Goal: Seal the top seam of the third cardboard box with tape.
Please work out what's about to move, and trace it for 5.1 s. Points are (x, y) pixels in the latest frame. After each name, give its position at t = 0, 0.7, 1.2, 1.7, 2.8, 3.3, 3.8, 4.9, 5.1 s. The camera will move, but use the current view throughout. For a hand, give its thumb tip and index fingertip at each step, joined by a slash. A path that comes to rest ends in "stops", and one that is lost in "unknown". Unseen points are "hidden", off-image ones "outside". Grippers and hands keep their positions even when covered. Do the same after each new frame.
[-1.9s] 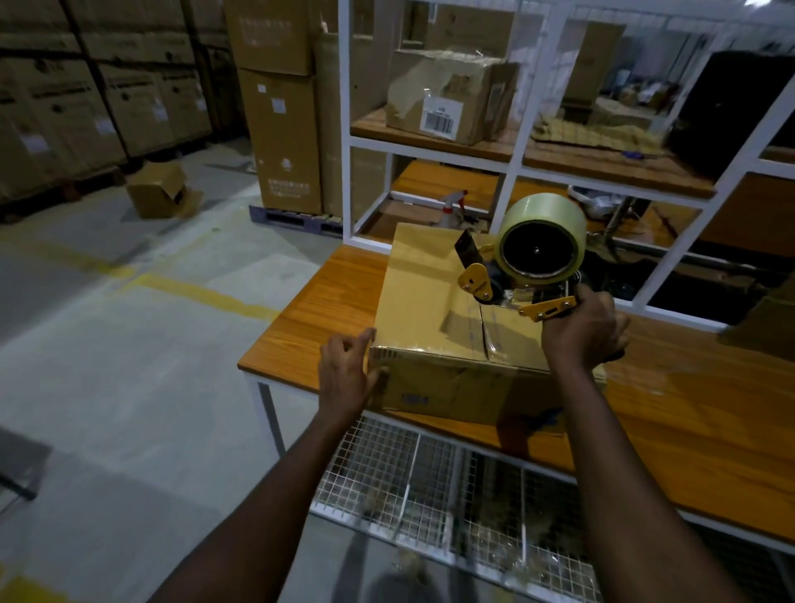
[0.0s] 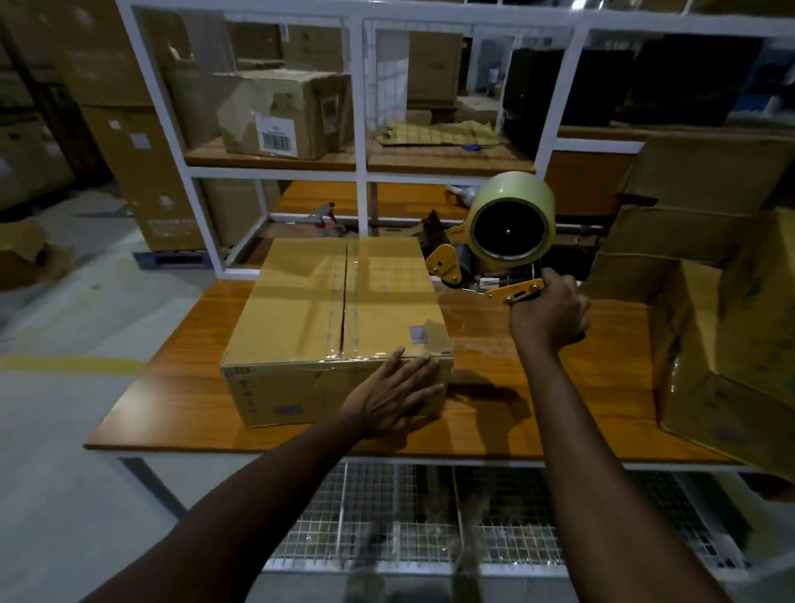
tan Flipkart cardboard box: (339, 327) (341, 324) (340, 326) (337, 336) (259, 358) (310, 353) (354, 349) (356, 333) (356, 333)
yellow tape dispenser with clear tape roll: (499, 251) (516, 242) (509, 245) (482, 245) (504, 245) (479, 249) (363, 254) (293, 248) (292, 251)
left hand: (420, 417)/(441, 378) (451, 364)/(432, 339) (442, 369)/(425, 317) (420, 393)/(408, 363) (414, 353)/(367, 330) (412, 402)/(404, 345) (294, 402)/(300, 359) (238, 313)/(270, 330) (248, 324)/(261, 334)
right hand: (533, 286)/(531, 286) (550, 270)/(547, 272) (540, 272)/(538, 271) (508, 273)/(508, 273) (535, 272)/(530, 277) (511, 276)/(508, 278) (401, 277)/(399, 271) (328, 276)/(331, 272) (328, 281)/(330, 281)

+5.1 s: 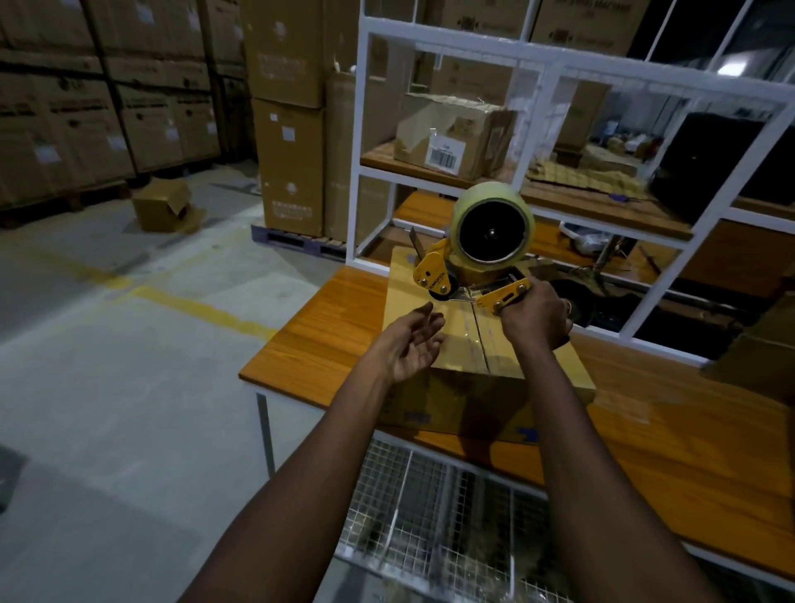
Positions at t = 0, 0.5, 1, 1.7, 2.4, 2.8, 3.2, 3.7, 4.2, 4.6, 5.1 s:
tan Flipkart cardboard box: (481, 352) (481, 352) (481, 352) (481, 352) (481, 352) (481, 352) (481, 352) (481, 352) (466, 343) (469, 344) (475, 347)
yellow tape dispenser with clear tape roll: (481, 257) (479, 290) (453, 321) (453, 338) (452, 339) (453, 339) (448, 339) (449, 340) (503, 350) (497, 351) (559, 362)
left hand: (431, 311)/(441, 322) (400, 331)/(406, 330) (357, 358)/(357, 361) (375, 364)/(371, 381) (381, 407)/(377, 374) (399, 394)/(375, 354) (401, 403)/(377, 364) (395, 390)/(383, 361) (398, 386)/(384, 358) (448, 403)/(418, 353) (470, 389)/(424, 353)
right hand: (506, 291)/(508, 292) (506, 325)/(509, 317) (487, 343)/(486, 332) (488, 351)/(489, 347) (485, 352)/(490, 350) (483, 353)/(491, 350) (488, 355)/(492, 347) (487, 359)/(492, 347) (545, 373)/(549, 357) (550, 373)/(548, 356) (607, 378)/(607, 368)

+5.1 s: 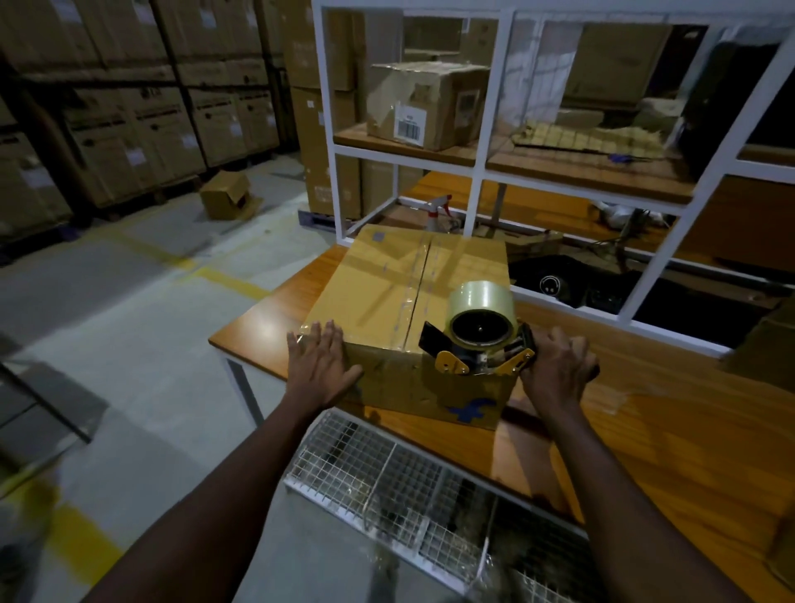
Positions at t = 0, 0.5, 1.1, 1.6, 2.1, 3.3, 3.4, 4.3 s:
yellow tape dispenser with clear tape roll: (479, 339) (525, 345) (553, 359) (582, 375) (588, 397) (601, 425) (614, 417) (604, 427)
left hand: (362, 359)/(338, 324) (414, 382)/(394, 335) (477, 396)/(456, 345) (501, 398)/(489, 347) (503, 401)/(490, 349) (500, 394)/(488, 347) (509, 392)/(496, 348) (527, 403)/(516, 367)
right hand: (528, 358)/(530, 348) (570, 370)/(570, 358) (588, 394)/(588, 369) (606, 414)/(612, 394) (609, 434)/(614, 413) (584, 473)/(603, 465) (604, 461)/(621, 458) (603, 462)/(624, 468)

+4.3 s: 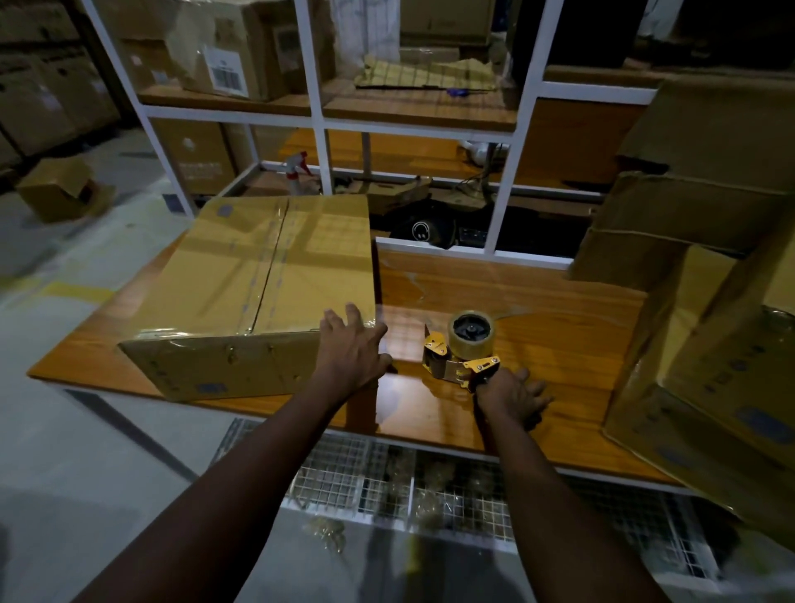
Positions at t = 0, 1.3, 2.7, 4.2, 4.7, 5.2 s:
left hand: (389, 353)/(377, 321) (148, 379)/(124, 343) (136, 347)/(136, 352) (142, 345)/(143, 315) (183, 330)/(182, 298) (238, 332)/(245, 308)
right hand: (476, 386)/(494, 385) (174, 315)/(186, 292) (168, 320)/(185, 292) (216, 335)/(259, 298) (233, 330)/(280, 295) (313, 331)/(330, 294)

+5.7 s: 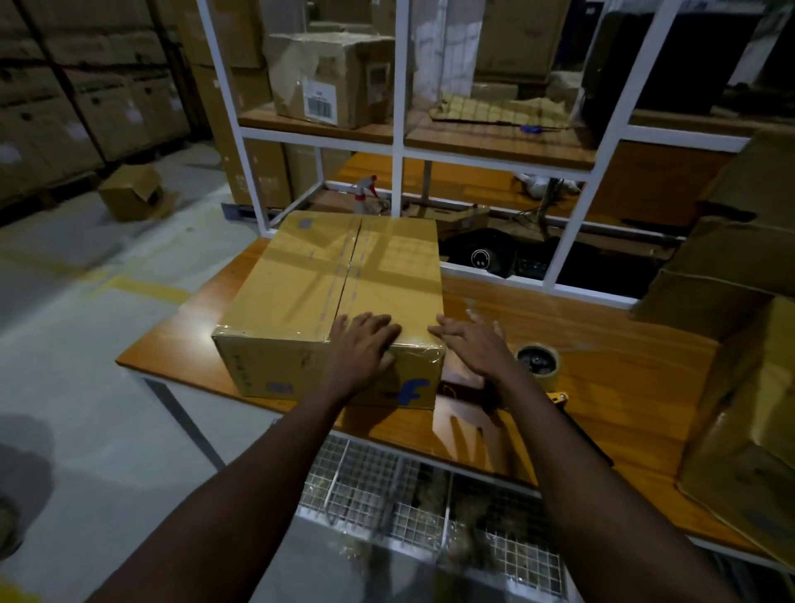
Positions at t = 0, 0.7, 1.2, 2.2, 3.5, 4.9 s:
tan Flipkart cardboard box: (338, 306) (338, 306) (338, 306) (338, 306) (329, 312) outside
left hand: (390, 353)/(394, 329) (434, 358)/(408, 339) (423, 371)/(408, 342) (331, 344)/(310, 308) (272, 380)/(251, 333) outside
right hand: (443, 333)/(429, 326) (439, 362)/(432, 332) (430, 355)/(431, 332) (436, 326)/(438, 337) (373, 387)/(401, 341) unknown

